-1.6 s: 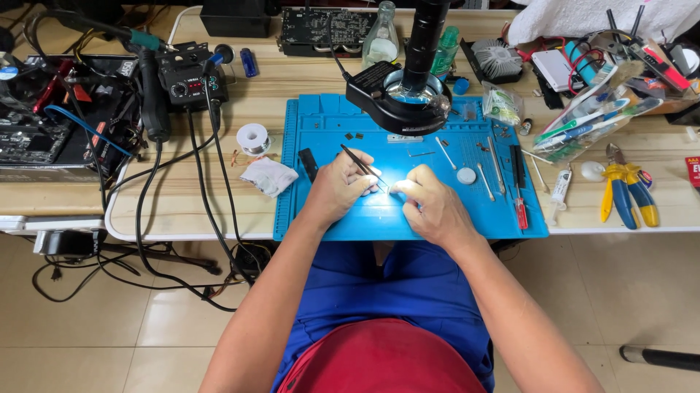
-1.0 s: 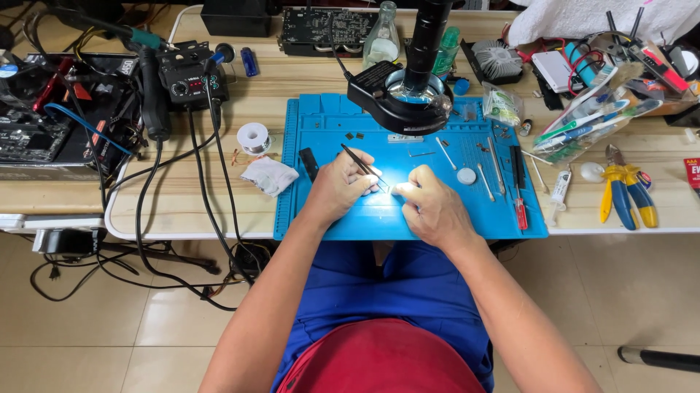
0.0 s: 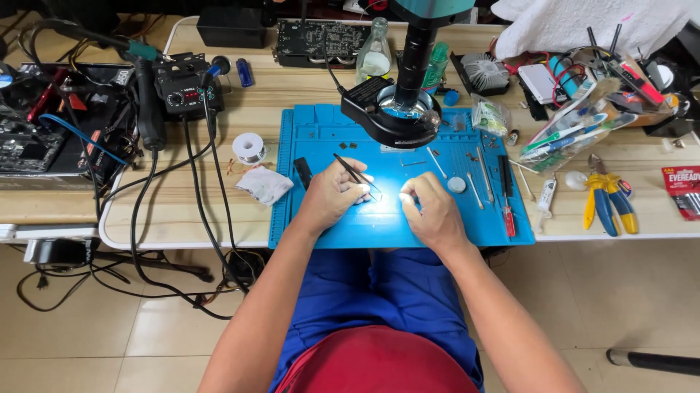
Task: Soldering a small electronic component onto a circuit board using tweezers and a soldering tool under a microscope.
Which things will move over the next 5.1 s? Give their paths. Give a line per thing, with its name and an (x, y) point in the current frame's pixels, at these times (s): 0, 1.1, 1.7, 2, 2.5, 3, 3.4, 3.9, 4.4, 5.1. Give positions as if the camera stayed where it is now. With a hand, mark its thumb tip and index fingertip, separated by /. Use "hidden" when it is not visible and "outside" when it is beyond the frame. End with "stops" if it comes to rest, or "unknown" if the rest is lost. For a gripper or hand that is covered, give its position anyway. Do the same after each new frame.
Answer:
black tweezers: (353, 174) hidden (469, 178) stops
small square electronic component: hidden (341, 168) (338, 165) (346, 171) (361, 182) (361, 184) (362, 184) (376, 188) (372, 183) (374, 183)
left hand: (363, 189)/(364, 167) (423, 234)/(414, 196) (336, 171)/(336, 162) (343, 168)/(344, 166) (351, 182)/(361, 172) (352, 186)/(359, 178) (351, 186)/(360, 177) (367, 196)/(372, 197) (361, 184)/(362, 175) (365, 186)/(368, 176)
right hand: (407, 195)/(403, 191) (437, 221)/(445, 213) (449, 200)/(455, 186) (396, 208)/(396, 198) (383, 202)/(386, 200) (384, 200)/(391, 200) (393, 192)/(393, 185) (398, 189)/(398, 184) (385, 189)/(388, 179) (380, 188)/(382, 174)

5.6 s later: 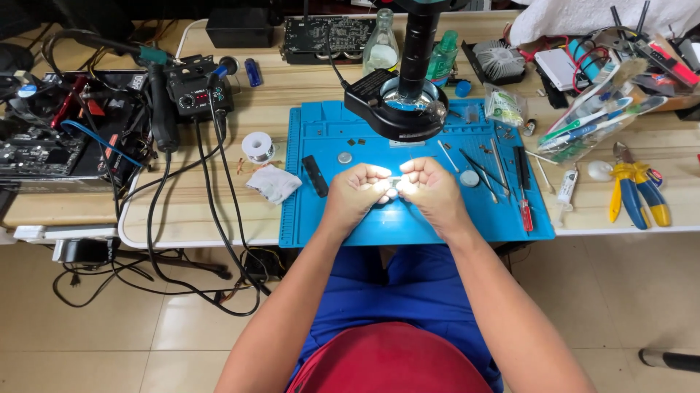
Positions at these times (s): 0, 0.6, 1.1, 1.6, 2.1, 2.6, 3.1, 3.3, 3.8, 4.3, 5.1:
small square electronic component: (394, 182) (392, 182) (383, 179) (376, 174) (371, 173) (379, 176) (382, 178) stops
small white circuit board strip: (407, 143) (407, 143) (407, 143) (396, 144) (383, 188) stops
left hand: (388, 185)/(389, 175) (386, 187)/(390, 175) (376, 183)/(377, 170) (370, 178)/(371, 165) (364, 177)/(365, 166) (368, 182)/(370, 168) (370, 182)/(374, 169) (374, 182)/(377, 170) stops
right hand: (399, 185)/(402, 168) (398, 187)/(400, 171) (421, 149)/(421, 130) (403, 146)/(404, 143) (395, 191)/(392, 180) (386, 175)/(391, 169) (388, 177)/(396, 176) (396, 179)/(404, 181) (388, 177)/(397, 177) stops

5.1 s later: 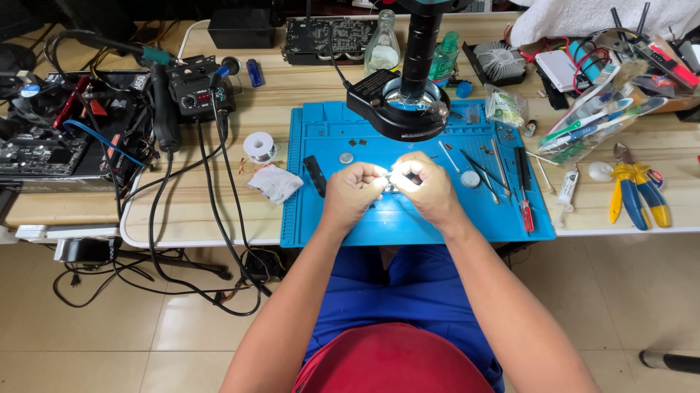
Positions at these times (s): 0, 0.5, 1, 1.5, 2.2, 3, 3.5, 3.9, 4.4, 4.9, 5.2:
right hand: (389, 178)/(400, 178) (391, 178)/(398, 177) (392, 177)/(401, 177) (394, 177)/(401, 178) (394, 174)/(398, 179) (395, 178)/(403, 178) (394, 175)/(402, 177) (400, 172)/(397, 180) (398, 174)/(401, 182) (394, 177)/(403, 180) (417, 163)/(413, 163)

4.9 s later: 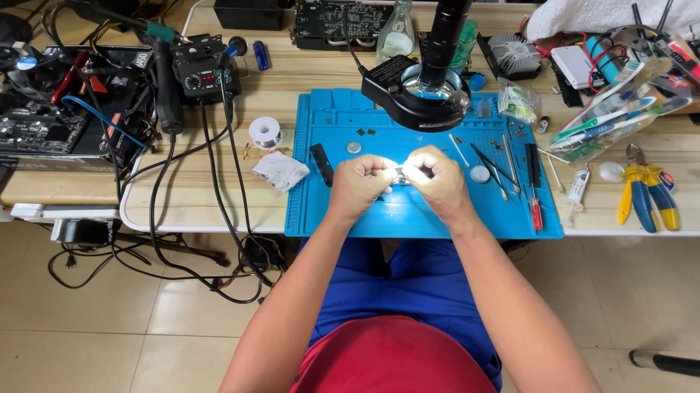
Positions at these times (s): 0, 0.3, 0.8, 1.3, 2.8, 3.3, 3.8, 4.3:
small square electronic component: (399, 171) (398, 170) (410, 183) (413, 173) stops
left hand: (392, 174)/(392, 168) (389, 174)/(390, 167) (405, 184)/(402, 183) (405, 175)/(407, 170) (402, 176)/(405, 174) stops
right hand: (402, 170)/(412, 173) (428, 157)/(424, 156) (420, 182)/(420, 191) (421, 172)/(419, 181) (418, 174)/(414, 183) stops

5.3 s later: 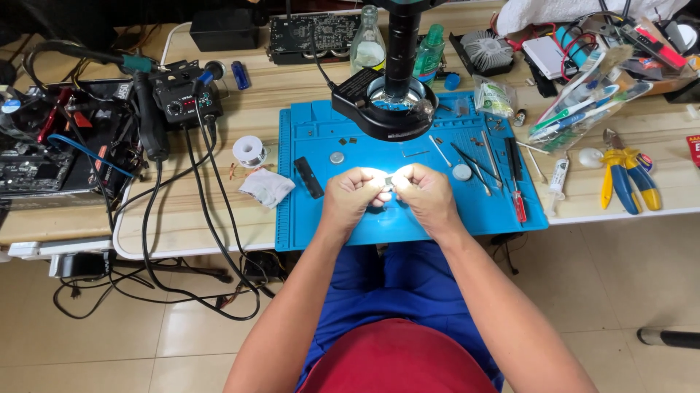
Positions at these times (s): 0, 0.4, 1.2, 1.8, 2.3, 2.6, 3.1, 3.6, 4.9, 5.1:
small square electronic component: (388, 181) (391, 183) (388, 181) (389, 182) (389, 183) (390, 182) (389, 181) (390, 181) (394, 238) (396, 240)
left hand: (383, 184)/(385, 180) (384, 185)/(384, 181) (381, 187)/(381, 181) (384, 187)/(385, 183) (379, 187)/(386, 181) (384, 187)/(386, 181) (382, 187)/(384, 183) (382, 186)/(383, 182) (391, 251)/(388, 246) (394, 256)/(391, 250)
right hand: (396, 183)/(394, 188) (396, 182)/(392, 188) (396, 180)/(392, 187) (395, 183)/(395, 190) (396, 183)/(397, 190) (396, 183)/(397, 191) (402, 181)/(396, 190) (398, 181)/(394, 188) (403, 238)/(400, 247) (401, 239)/(399, 249)

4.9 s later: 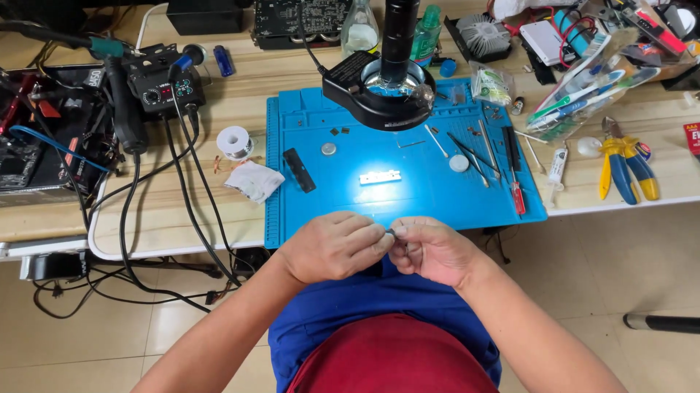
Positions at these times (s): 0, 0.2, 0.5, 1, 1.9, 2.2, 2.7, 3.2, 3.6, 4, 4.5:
small square electronic component: (389, 233) (392, 235) (391, 233) (386, 173) (379, 175) stops
left hand: (387, 247)/(384, 241) (390, 252)/(387, 246) (388, 254)/(388, 246) (379, 186)/(374, 172) (371, 184)/(369, 180) (373, 188)/(367, 181) (377, 183)/(372, 173) stops
right hand: (399, 232)/(395, 241) (397, 233)/(394, 243) (395, 235)/(396, 243) (390, 176)/(399, 182) (383, 173)/(389, 174) (381, 172)/(386, 173) (379, 178)/(384, 177) (378, 177)/(386, 177) (384, 187)/(387, 174) (378, 183)/(384, 176) (405, 176)/(399, 159)

